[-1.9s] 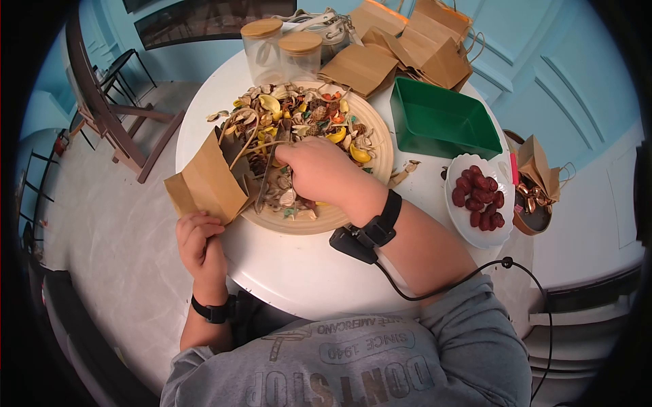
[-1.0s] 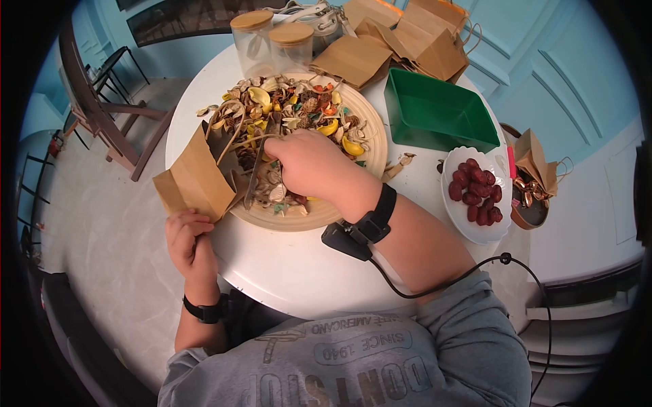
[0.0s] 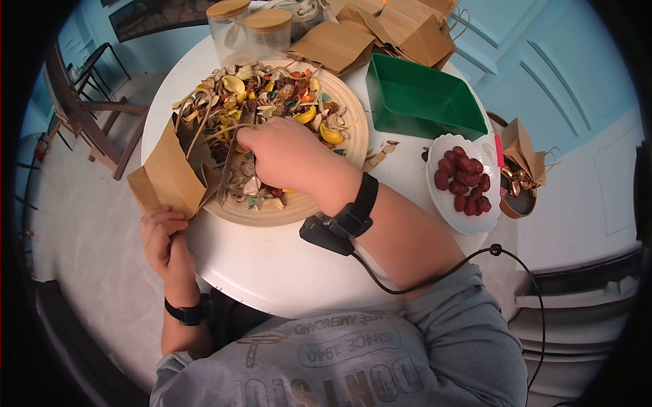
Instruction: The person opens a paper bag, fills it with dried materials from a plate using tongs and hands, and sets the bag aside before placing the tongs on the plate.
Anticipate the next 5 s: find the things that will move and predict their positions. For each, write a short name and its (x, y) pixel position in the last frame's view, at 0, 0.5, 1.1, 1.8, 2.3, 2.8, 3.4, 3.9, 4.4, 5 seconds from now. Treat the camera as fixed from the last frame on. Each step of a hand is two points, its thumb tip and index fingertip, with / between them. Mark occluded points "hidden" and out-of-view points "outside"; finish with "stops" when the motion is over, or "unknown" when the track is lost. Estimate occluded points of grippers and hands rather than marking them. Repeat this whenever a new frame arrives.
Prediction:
brown paper bag with handles: (171, 174) (172, 171) (171, 170) (171, 171) (169, 173) (165, 174) (164, 175) (166, 190) hidden hidden
metal tongs: (237, 160) (235, 161) (234, 161) (229, 166) (227, 167) (223, 164) (223, 173) (215, 182) (211, 186) (216, 178)
left hand: (178, 234)/(182, 230) (177, 233)/(181, 229) (176, 234)/(179, 228) (170, 232)/(174, 225) (169, 229)/(173, 225) (166, 230)/(171, 224) (157, 231)/(163, 215) (156, 226)/(160, 209) (169, 224)/(172, 213) (178, 223)/(183, 221)
right hand: (262, 155)/(253, 149) (263, 156)/(254, 151) (262, 156)/(250, 149) (258, 158)/(248, 148) (253, 158)/(249, 149) (252, 157)/(248, 149) (268, 166)/(255, 162) (277, 183)/(267, 179) (280, 191)/(271, 186) (283, 194)/(277, 189)

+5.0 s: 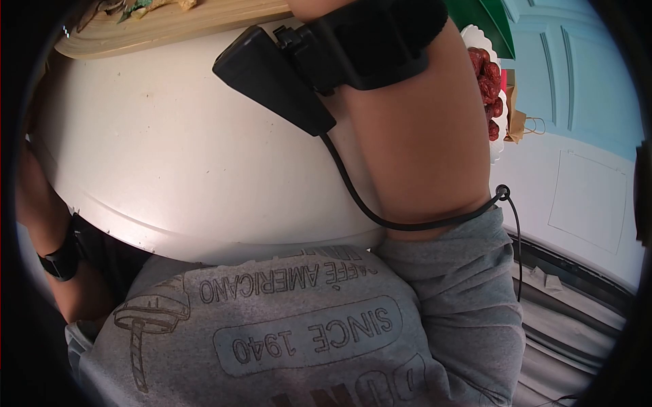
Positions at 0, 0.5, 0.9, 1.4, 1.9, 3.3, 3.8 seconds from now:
right hand: (206, 18)/(198, 14) (210, 23)/(206, 16) outside unknown

